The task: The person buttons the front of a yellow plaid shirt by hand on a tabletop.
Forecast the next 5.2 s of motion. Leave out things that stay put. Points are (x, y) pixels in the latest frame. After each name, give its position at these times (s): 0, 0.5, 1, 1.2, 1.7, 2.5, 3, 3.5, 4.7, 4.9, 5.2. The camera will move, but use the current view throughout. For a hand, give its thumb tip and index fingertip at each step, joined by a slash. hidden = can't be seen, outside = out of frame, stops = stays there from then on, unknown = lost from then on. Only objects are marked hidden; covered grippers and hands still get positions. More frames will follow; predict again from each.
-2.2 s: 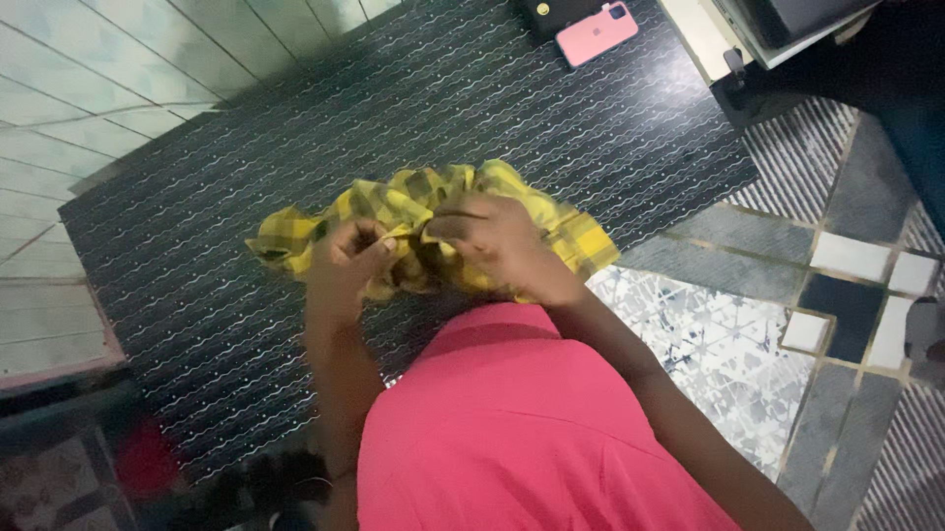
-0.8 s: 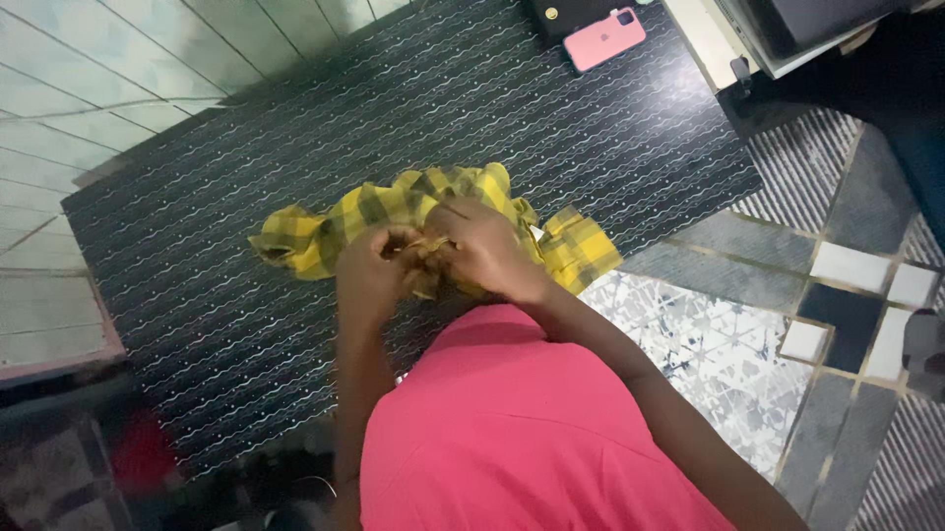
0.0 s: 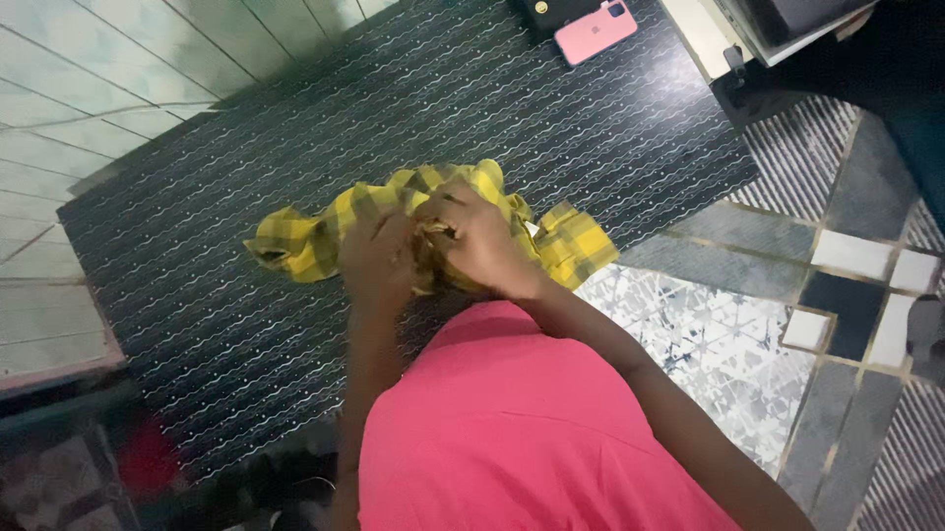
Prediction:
yellow plaid shirt: (418, 218) (422, 226) (429, 228) (432, 230) (431, 235) (428, 157) (435, 187) (431, 179) (440, 193) (439, 190) (440, 183)
left hand: (408, 230)/(408, 218) (391, 237)/(393, 215) (316, 235)/(317, 214) (306, 227)/(305, 214) (381, 234)/(368, 222) (270, 234)/(268, 228) (424, 257)/(416, 249) (436, 264)/(432, 260) (376, 177)/(362, 170) (418, 223)/(403, 216) (412, 230)/(400, 220)
right hand: (430, 234)/(417, 214) (447, 220)/(425, 201) (498, 178)/(488, 154) (510, 166)/(506, 150) (494, 215)/(506, 196) (578, 170)/(588, 137) (495, 224)/(499, 216) (500, 242)/(498, 235) (519, 150)/(540, 124) (504, 201)/(515, 174) (496, 216)/(496, 195)

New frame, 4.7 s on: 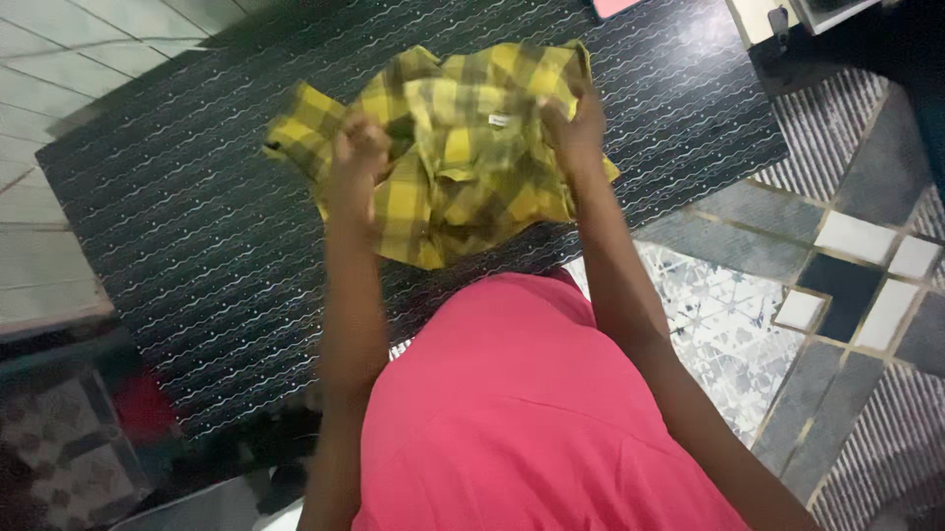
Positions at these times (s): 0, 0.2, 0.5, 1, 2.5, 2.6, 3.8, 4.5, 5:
yellow plaid shirt: (450, 150) (447, 147) (448, 139) (457, 153) (446, 134) stops
left hand: (382, 128)/(366, 119) (423, 182)/(407, 173) (416, 189)/(403, 177) (429, 153)/(420, 147) (427, 162)/(424, 165) (421, 164)/(419, 168) (452, 178)/(447, 173) (457, 191)/(446, 180) (458, 183)/(442, 178)
right hand: (538, 107)/(563, 78) (516, 162)/(530, 133) (506, 178)/(507, 155) (481, 167)/(477, 165) (481, 190)/(477, 171) (486, 193)/(488, 173) (466, 187)/(471, 180) (456, 200)/(453, 160) (465, 186)/(462, 156)

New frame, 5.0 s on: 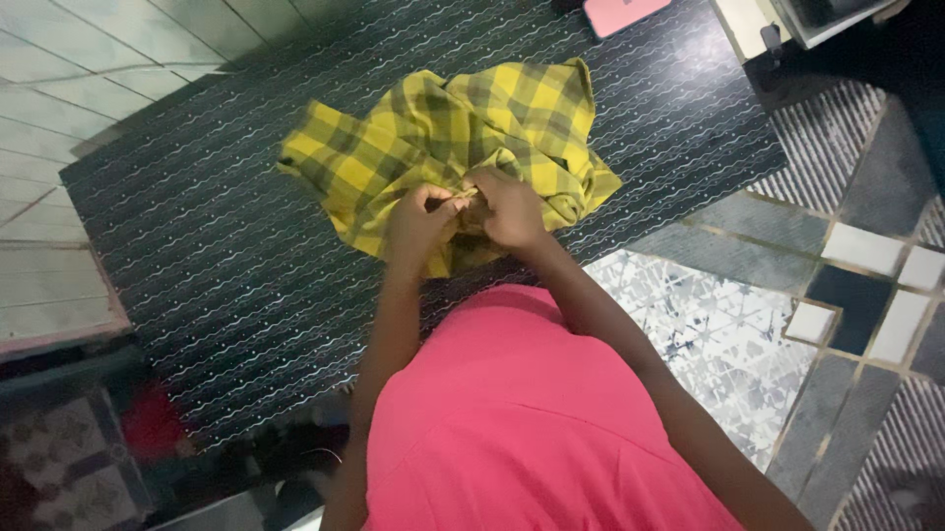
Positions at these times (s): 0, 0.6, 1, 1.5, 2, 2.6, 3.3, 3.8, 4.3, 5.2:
yellow plaid shirt: (447, 152) (448, 151) (445, 152) (457, 156) (496, 152) (435, 194) (419, 138) (424, 142) (428, 143) (425, 135)
left hand: (463, 203)/(448, 198) (463, 205)/(452, 201) (448, 194)/(448, 192) (397, 175)/(385, 165) (411, 184)/(409, 172) (150, 157)/(144, 125) (372, 230)/(365, 239) (331, 255)/(338, 256) (259, 171)/(255, 169) (273, 199)/(265, 194)
right hand: (470, 206)/(467, 177) (474, 200)/(468, 180) (454, 223)/(460, 182) (524, 181)/(528, 155) (587, 177)/(616, 160) (676, 201)/(698, 178) (527, 201)/(542, 189) (560, 158)/(548, 161) (610, 107)/(598, 102) (574, 135)/(568, 124)

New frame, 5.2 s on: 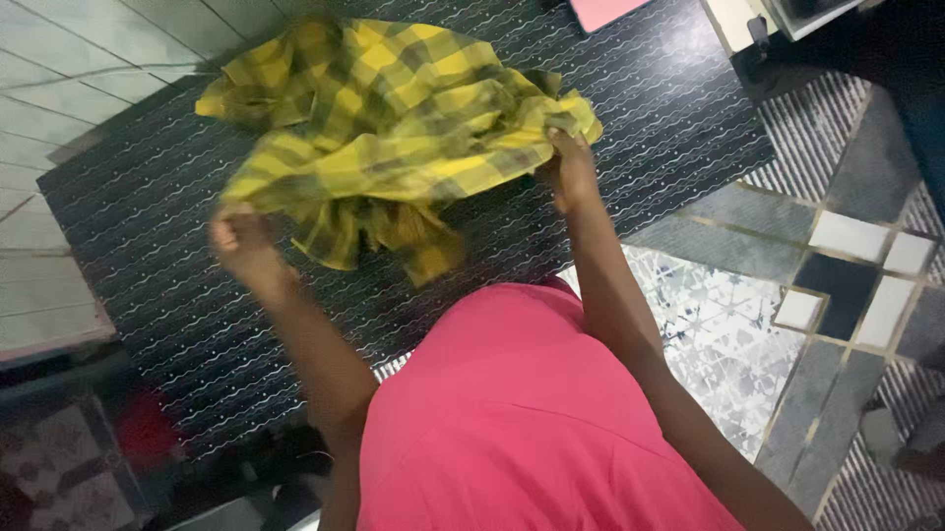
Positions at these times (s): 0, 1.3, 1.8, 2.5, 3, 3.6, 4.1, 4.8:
yellow plaid shirt: (402, 136) (406, 135) (412, 140) (396, 154) (383, 144) (374, 135) (386, 137) (403, 130)
left hand: (247, 206)/(240, 202) (416, 207)/(404, 200) (355, 196)/(357, 185) (275, 221)/(267, 205) (263, 225)/(224, 200) (350, 177)/(357, 176) (425, 215)/(416, 213) (368, 188)/(369, 197)
right hand: (554, 130)/(548, 119) (535, 125)/(532, 111) (516, 182)/(519, 182) (474, 174)/(479, 165) (451, 162)/(452, 162) (454, 205)/(447, 199) (428, 192)/(422, 182) (424, 213)/(412, 201)

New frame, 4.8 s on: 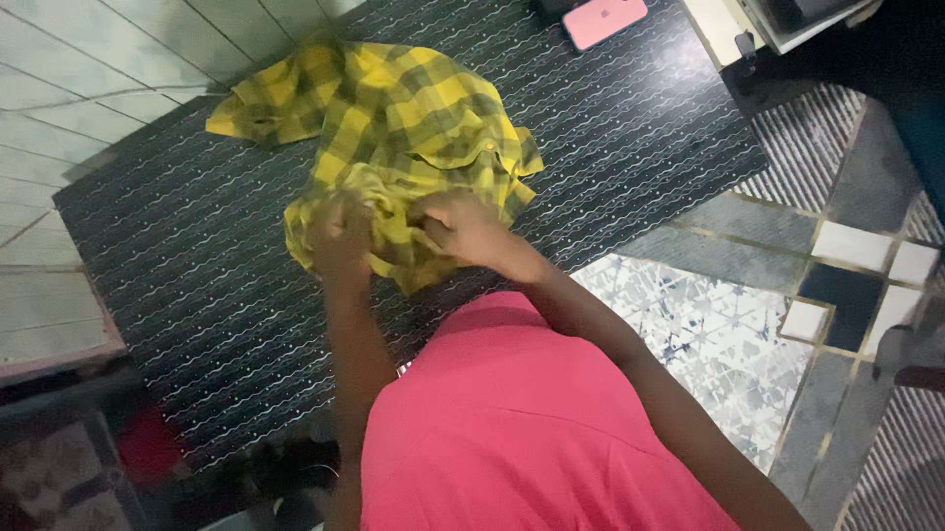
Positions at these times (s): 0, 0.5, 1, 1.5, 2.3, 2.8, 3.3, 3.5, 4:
yellow plaid shirt: (402, 148) (397, 148) (400, 147) (404, 153) (405, 170) (402, 151) (404, 153) stops
left hand: (368, 204)/(369, 212) (411, 229)/(392, 186) (353, 199)/(355, 189) (342, 207)/(338, 189) (258, 202)/(274, 199) (402, 207)/(386, 209) (418, 212)/(402, 222) (432, 226)/(419, 224) (398, 214)/(396, 196)
right hand: (422, 227)/(411, 216) (431, 221)/(429, 197) (481, 166)/(470, 149) (514, 139)/(502, 125) (558, 124)/(552, 134) (428, 218)/(413, 201) (432, 232)/(433, 222) (448, 241)/(454, 229) (467, 194)/(471, 161)

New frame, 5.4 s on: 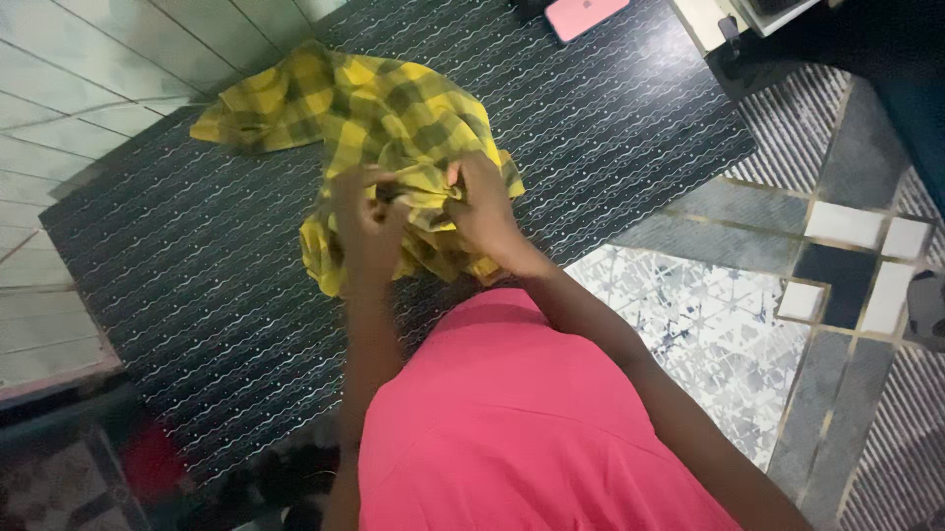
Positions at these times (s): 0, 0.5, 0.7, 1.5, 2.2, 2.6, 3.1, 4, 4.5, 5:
left hand: (407, 201)/(389, 188) (362, 185)/(357, 185) (383, 184)/(370, 184) (405, 198)/(399, 181) (352, 185)/(351, 184) (324, 197)/(328, 197) (417, 210)/(418, 194) (351, 218)/(336, 177) (355, 197)/(323, 165) (431, 189)/(419, 167)
right hand: (451, 199)/(455, 177) (468, 190)/(469, 170) (438, 208)/(427, 184) (442, 222)/(428, 206) (451, 247)/(442, 241) (471, 176)/(462, 169) (445, 205)/(439, 196) (449, 186)/(455, 178) (477, 167)/(503, 148) (487, 176)/(496, 150)

